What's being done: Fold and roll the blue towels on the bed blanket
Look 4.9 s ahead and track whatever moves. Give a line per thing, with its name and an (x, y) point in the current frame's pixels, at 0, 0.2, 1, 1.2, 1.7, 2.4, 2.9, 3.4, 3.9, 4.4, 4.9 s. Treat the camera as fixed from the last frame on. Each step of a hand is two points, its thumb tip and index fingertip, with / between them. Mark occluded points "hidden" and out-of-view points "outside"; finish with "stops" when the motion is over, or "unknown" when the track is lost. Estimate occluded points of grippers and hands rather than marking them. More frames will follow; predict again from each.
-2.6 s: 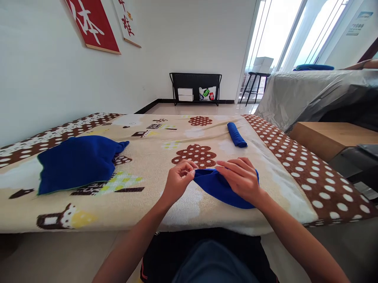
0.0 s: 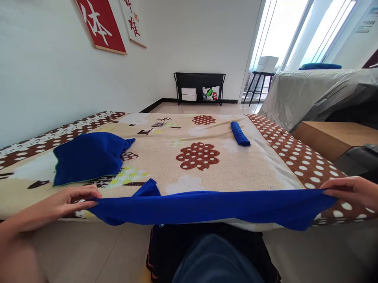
blue towel with white tag: (206, 198) (208, 202) (199, 125) (197, 145) (205, 169) (206, 176) stops

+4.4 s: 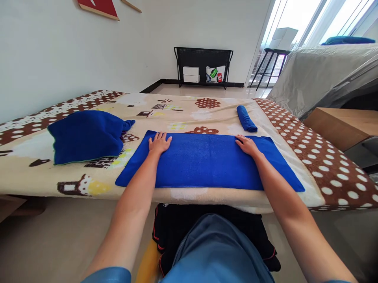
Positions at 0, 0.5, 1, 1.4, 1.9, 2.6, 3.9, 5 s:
left hand: (171, 137)/(167, 132) (164, 137)/(155, 133) (207, 151)/(208, 141) (211, 165)/(212, 155) (154, 167)/(148, 158) (140, 170)/(135, 162) stops
right hand: (236, 141)/(235, 136) (258, 139)/(261, 137) (223, 149)/(220, 141) (218, 166)/(216, 156) (259, 169)/(260, 160) (281, 174)/(283, 166) (282, 175)/(283, 167) unknown

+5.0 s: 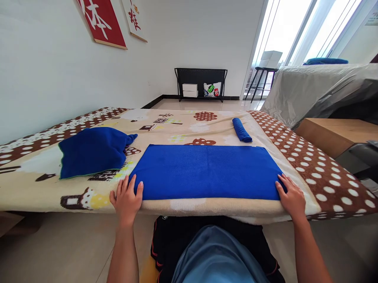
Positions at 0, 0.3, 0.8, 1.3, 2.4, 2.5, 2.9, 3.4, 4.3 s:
left hand: (140, 183)/(135, 176) (140, 183)/(136, 176) (140, 183)/(135, 176) (140, 183)/(136, 176) (208, 181)/(210, 170) stops

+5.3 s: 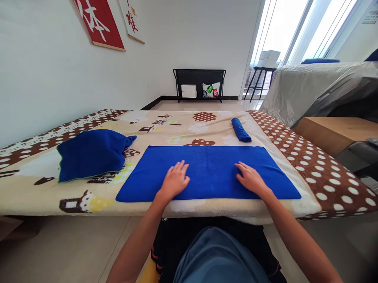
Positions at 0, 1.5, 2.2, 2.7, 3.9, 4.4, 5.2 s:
blue towel with white tag: (207, 172) (207, 172) (207, 172) (207, 172) (203, 169) (204, 169) (209, 164)
left hand: (186, 177)/(188, 165) (175, 152)/(172, 147) (140, 183)/(141, 173) (169, 158)/(165, 152) (206, 147)/(204, 144) (207, 146)/(207, 146) (200, 129)/(200, 128)
right hand: (239, 174)/(236, 165) (244, 152)/(242, 147) (276, 177)/(270, 170) (238, 188)/(230, 179) (217, 204)/(214, 198) (222, 205)/(222, 202) (223, 212)/(222, 206)

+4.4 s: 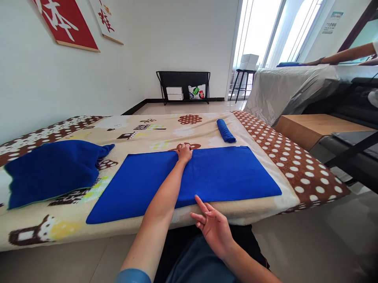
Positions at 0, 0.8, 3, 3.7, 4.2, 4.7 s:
blue towel with white tag: (188, 175) (190, 170) (185, 142) (185, 152) (185, 159) (189, 139)
left hand: (192, 150)/(192, 150) (183, 134)/(183, 132) unknown
right hand: (206, 213)/(205, 210) (203, 223)/(204, 216) (250, 89)/(249, 94) unknown

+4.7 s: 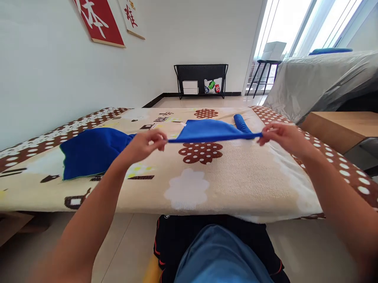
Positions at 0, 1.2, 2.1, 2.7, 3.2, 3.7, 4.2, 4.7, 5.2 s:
blue towel with white tag: (210, 131) (212, 168) stops
left hand: (168, 142)/(166, 142) (203, 186)/(203, 187) (205, 182)/(202, 172) (194, 183)/(196, 173) (192, 177)/(188, 168) (208, 167)/(213, 159) (193, 153)/(192, 148) (198, 147)/(195, 142) (203, 146)/(200, 142)
right hand: (262, 134)/(262, 136) (230, 184)/(229, 187) (224, 181)/(220, 175) (223, 183)/(219, 177) (232, 172)/(230, 165) (215, 168)/(210, 160) (218, 154)/(221, 148) (217, 148)/(220, 143) (215, 147)/(218, 143)

